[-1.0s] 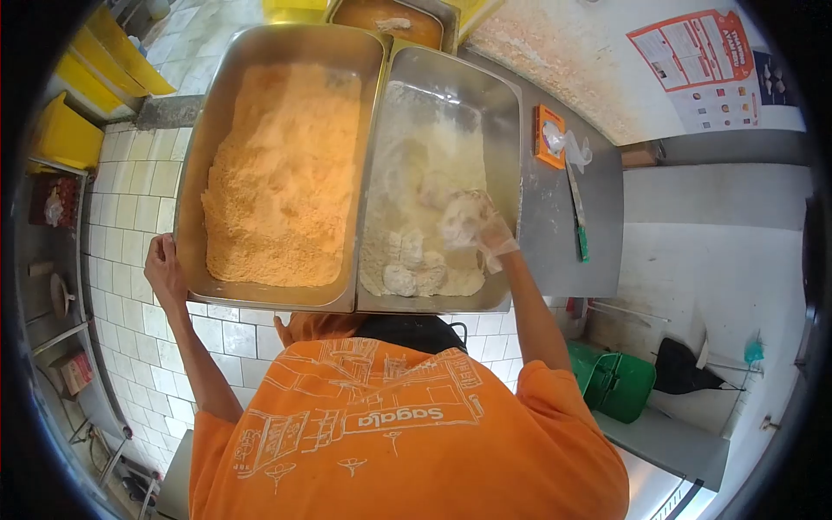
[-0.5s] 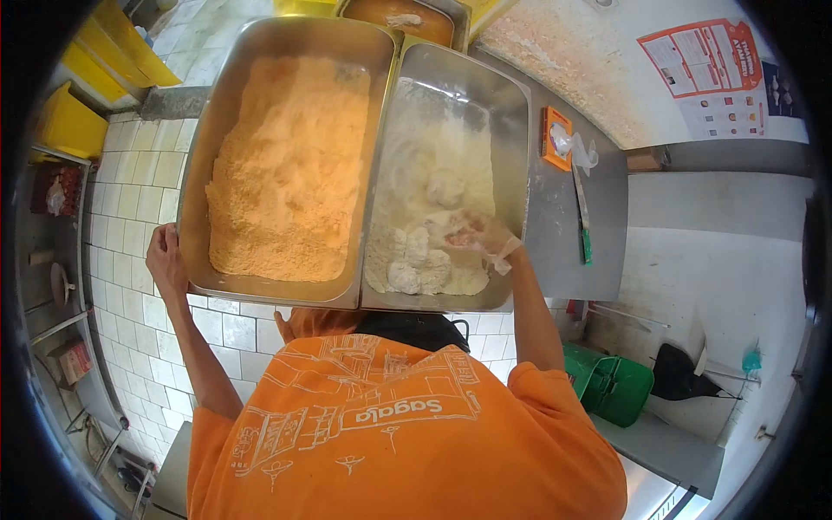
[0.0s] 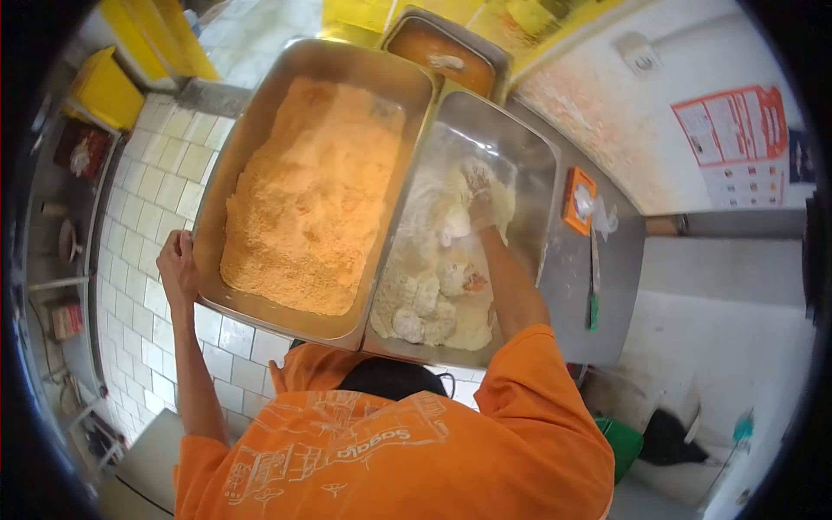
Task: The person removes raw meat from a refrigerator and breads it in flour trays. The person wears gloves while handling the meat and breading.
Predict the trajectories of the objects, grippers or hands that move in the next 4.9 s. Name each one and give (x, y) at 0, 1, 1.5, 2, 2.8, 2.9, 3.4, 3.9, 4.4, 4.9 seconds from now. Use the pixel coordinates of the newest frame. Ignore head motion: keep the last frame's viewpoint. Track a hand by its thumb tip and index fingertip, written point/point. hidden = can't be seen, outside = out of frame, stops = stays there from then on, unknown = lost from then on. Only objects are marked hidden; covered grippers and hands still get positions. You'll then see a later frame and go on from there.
flour-coated raw chicken piece: (459, 276) (459, 276) (459, 276) (459, 276) (460, 283) (460, 281) (458, 281) (515, 248) (501, 245) (504, 179)
right hand: (462, 194)/(463, 169) (466, 282)/(476, 264) (454, 226)/(474, 213) (482, 247)/(488, 232) (460, 285)/(473, 266) (459, 279)/(468, 263) (460, 281)/(461, 271) (517, 248)/(527, 235) (493, 238)/(513, 226) (506, 179)/(514, 166)

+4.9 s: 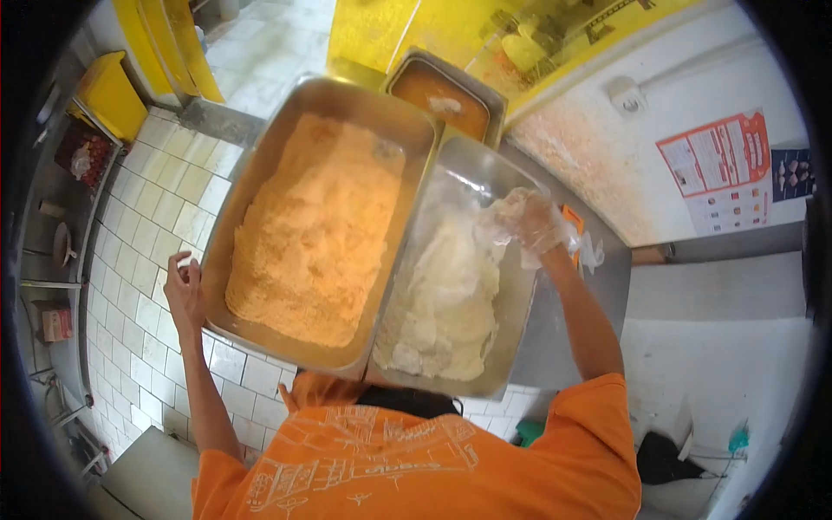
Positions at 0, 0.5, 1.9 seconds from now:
flour-coated raw chicken piece: (498, 222) (439, 92) hidden
left hand: (192, 261)/(190, 256) (191, 260)/(195, 265) (195, 258)/(201, 269)
right hand: (500, 222)/(507, 210) (453, 84)/(458, 86) (443, 301)/(439, 266)

